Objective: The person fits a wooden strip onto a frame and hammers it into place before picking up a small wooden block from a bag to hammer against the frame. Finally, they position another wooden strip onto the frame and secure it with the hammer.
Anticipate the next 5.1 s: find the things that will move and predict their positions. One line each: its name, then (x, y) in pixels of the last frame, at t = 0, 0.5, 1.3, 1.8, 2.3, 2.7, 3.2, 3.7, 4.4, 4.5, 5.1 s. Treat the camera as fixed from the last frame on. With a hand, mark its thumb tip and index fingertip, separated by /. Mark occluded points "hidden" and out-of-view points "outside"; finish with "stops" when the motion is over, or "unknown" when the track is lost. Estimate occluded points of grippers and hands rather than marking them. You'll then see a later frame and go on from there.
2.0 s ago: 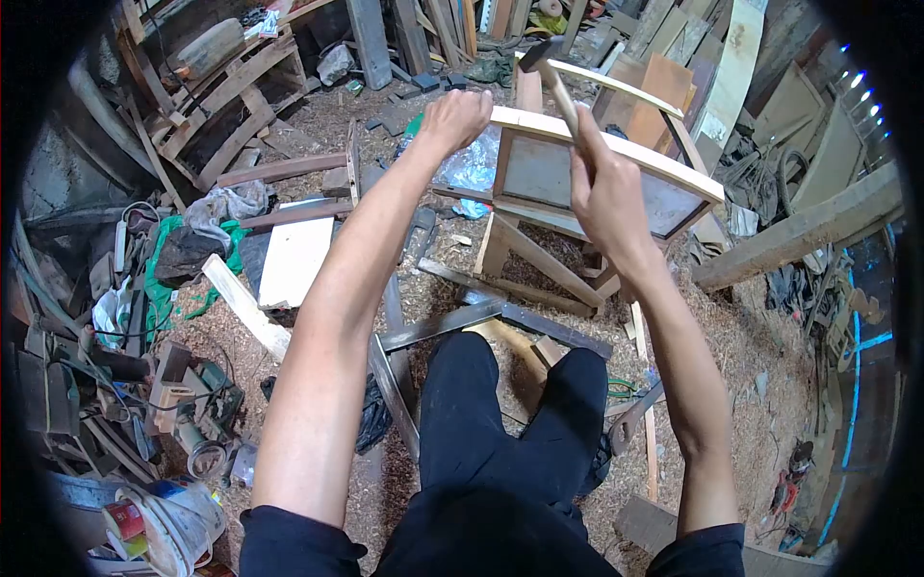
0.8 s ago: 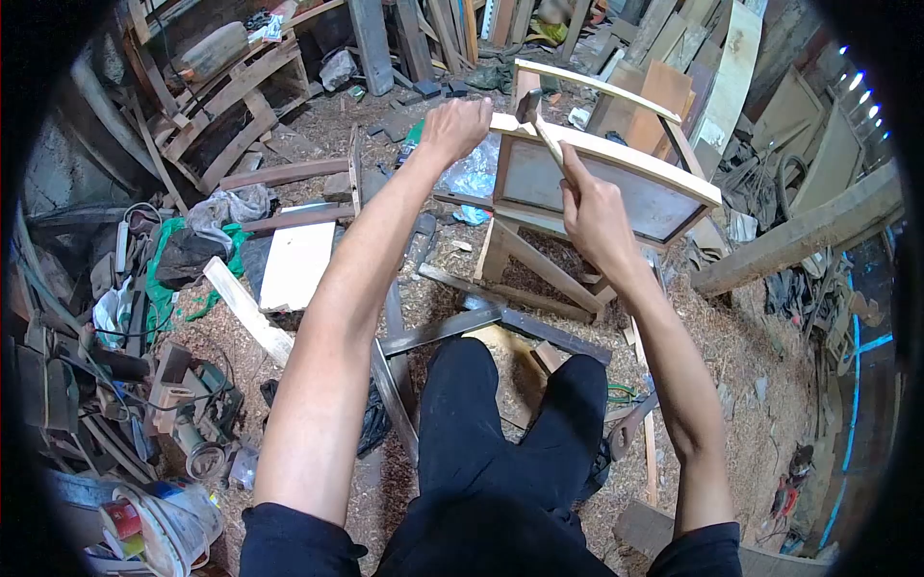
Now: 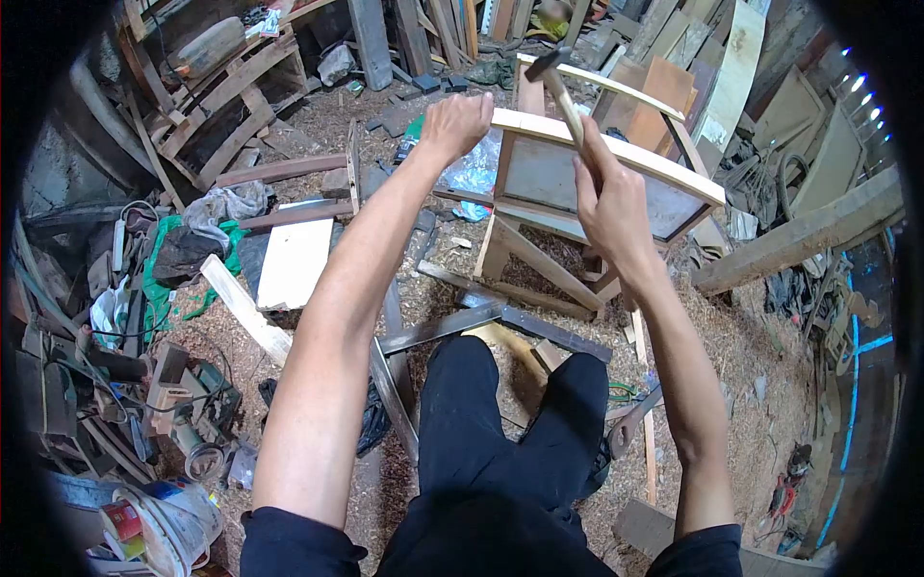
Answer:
hammer with wooden handle: (577, 130) (557, 146) (582, 121) (574, 124) (555, 145) (578, 121) (603, 136) (592, 130) (602, 117) (606, 114) (606, 102)
pale wooden strip: (596, 140) (594, 141) (590, 140) (588, 140) (591, 141) (589, 139) (598, 140) (612, 147) (617, 132) (619, 130) (611, 120)
left hand: (489, 96)/(477, 116) (490, 97)/(477, 114) (489, 100)/(475, 117) (489, 99)/(476, 116) (485, 97)/(471, 115) (485, 104)/(476, 115) (490, 99)/(478, 109) (520, 125)/(518, 115) (523, 96)/(521, 85) (517, 97)/(510, 84) (530, 125)/(508, 106)
right hand: (585, 163)/(584, 121) (574, 172)/(565, 133) (590, 144)/(587, 107) (585, 162)/(583, 123) (571, 178)/(562, 137) (583, 157)/(580, 121) (597, 149)/(606, 136) (588, 147)/(599, 143) (592, 135)/(606, 132) (595, 133)/(608, 129) (591, 121)/(611, 124)

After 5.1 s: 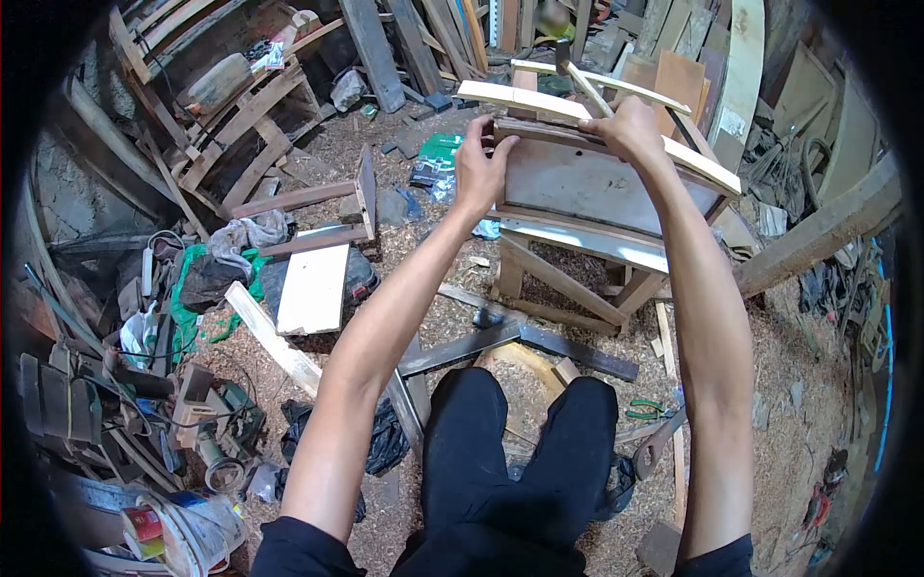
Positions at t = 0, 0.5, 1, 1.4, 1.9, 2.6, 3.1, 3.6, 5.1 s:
hammer with wooden handle: (596, 101) (587, 117) (586, 124) (578, 127) (637, 199) (631, 191) (667, 168) (561, 115) (538, 127)
pale wooden strip: (603, 120) (597, 142) (600, 143) (614, 148) (606, 147) (595, 140) (597, 139) (597, 136) (590, 135)
left hand: (516, 137)/(492, 119) (502, 144)/(487, 128) (478, 130)/(447, 104) (509, 131)/(497, 120) (483, 145)/(490, 117) (468, 136)/(477, 120) (475, 111)/(491, 123) (473, 109)/(461, 108) (476, 119)/(476, 120)
right hand: (582, 123)/(606, 125) (578, 152)/(605, 143) (578, 155)/(601, 145) (579, 157)/(599, 149) (630, 216)/(640, 218) (620, 200)/(629, 216) (656, 183)/(665, 180) (555, 131)/(562, 119) (535, 137)/(553, 137)

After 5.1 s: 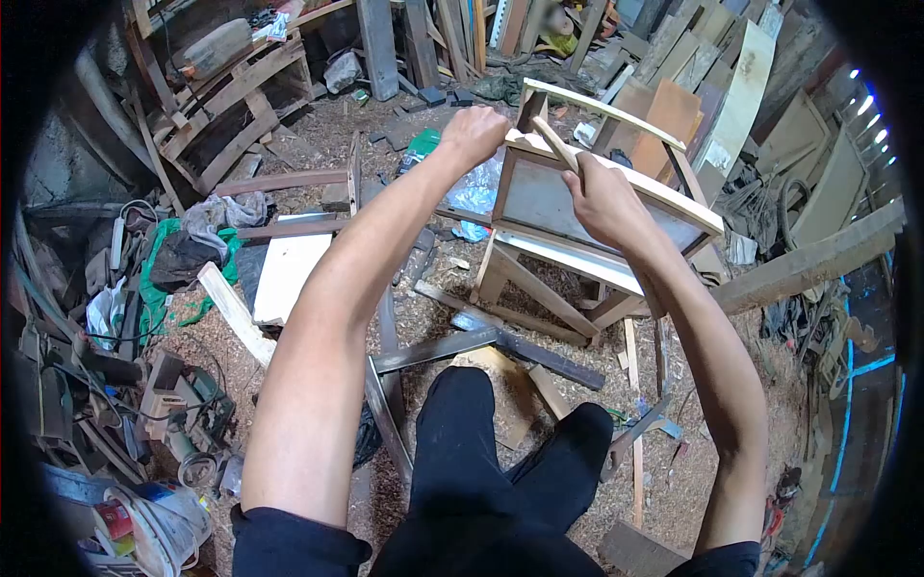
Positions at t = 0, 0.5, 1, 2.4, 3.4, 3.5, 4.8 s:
hammer with wooden handle: (566, 159) (566, 154) (571, 160) (576, 152) (556, 194) (558, 198) (540, 208)
right hand: (564, 169)/(577, 169) (568, 163)/(583, 172) (572, 171)/(587, 176) (570, 154)/(584, 167) (564, 214)/(563, 190) (569, 211)/(570, 190) (538, 213)/(515, 216)

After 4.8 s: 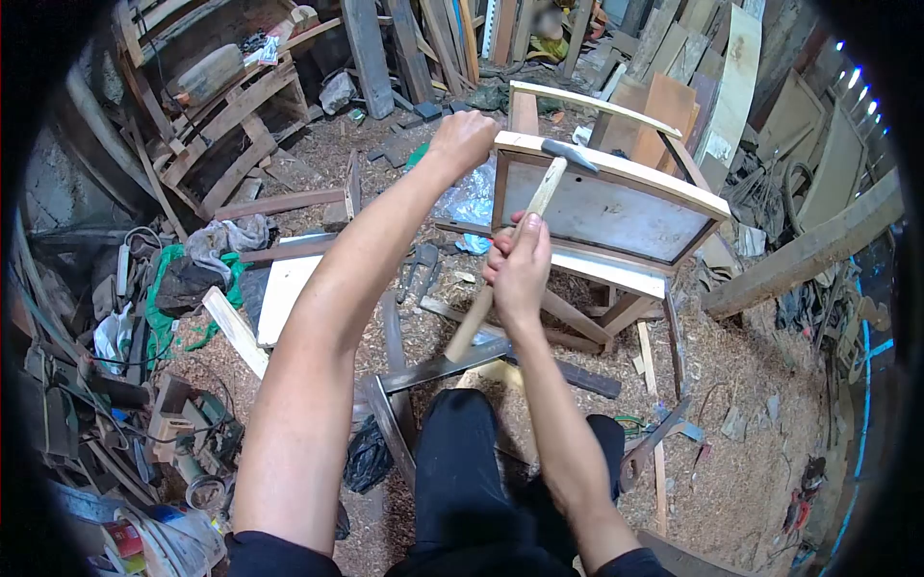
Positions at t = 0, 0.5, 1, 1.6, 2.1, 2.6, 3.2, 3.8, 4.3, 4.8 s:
hammer with wooden handle: (536, 209) (518, 194) (564, 205) (536, 192) (570, 156) (555, 151) (554, 152) (552, 151) (554, 160) (547, 207)
right hand: (533, 214)/(509, 220) (514, 195)/(494, 209) (560, 209)/(553, 223) (531, 205)/(536, 206) (568, 165)/(571, 189) (555, 146)/(575, 170) (554, 157)/(575, 169) (551, 148)/(570, 172) (549, 168)/(572, 180) (565, 220)/(568, 206)

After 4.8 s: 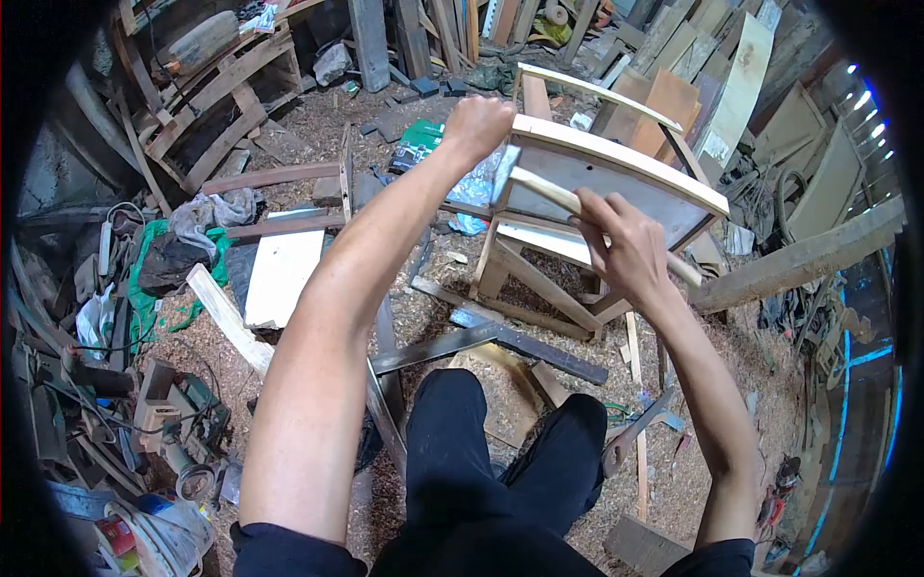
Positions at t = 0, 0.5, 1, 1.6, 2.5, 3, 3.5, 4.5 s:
hammer with wooden handle: (566, 201) (576, 173) (576, 157) (580, 163) (600, 142) (581, 150) (571, 203) (576, 191)
right hand: (583, 215)/(588, 202) (592, 190)/(594, 179) (583, 177)/(587, 166) (579, 174)/(587, 181) (600, 147)/(606, 166) (582, 155)/(593, 170) (556, 216)/(564, 212) (592, 202)/(588, 182)

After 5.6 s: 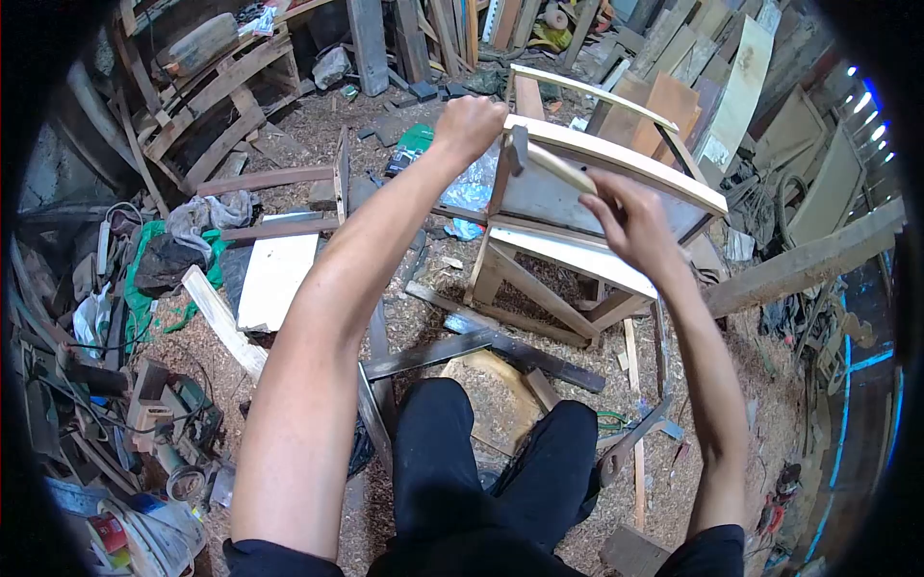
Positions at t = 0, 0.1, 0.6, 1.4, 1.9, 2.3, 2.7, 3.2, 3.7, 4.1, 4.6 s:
hammer with wooden handle: (575, 179) (568, 195) (564, 187) (515, 193) (531, 184) (577, 148) (577, 133) (574, 148) (584, 125) (563, 146) (579, 123)
right hand: (584, 202)/(587, 181) (579, 210)/(583, 189) (565, 207)/(560, 210) (514, 200)/(504, 209) (520, 191)/(514, 205) (576, 153)/(581, 166) (571, 148)/(586, 164) (574, 157)/(589, 167) (577, 139)/(590, 161) (561, 155)/(580, 165) (569, 137)/(583, 155)

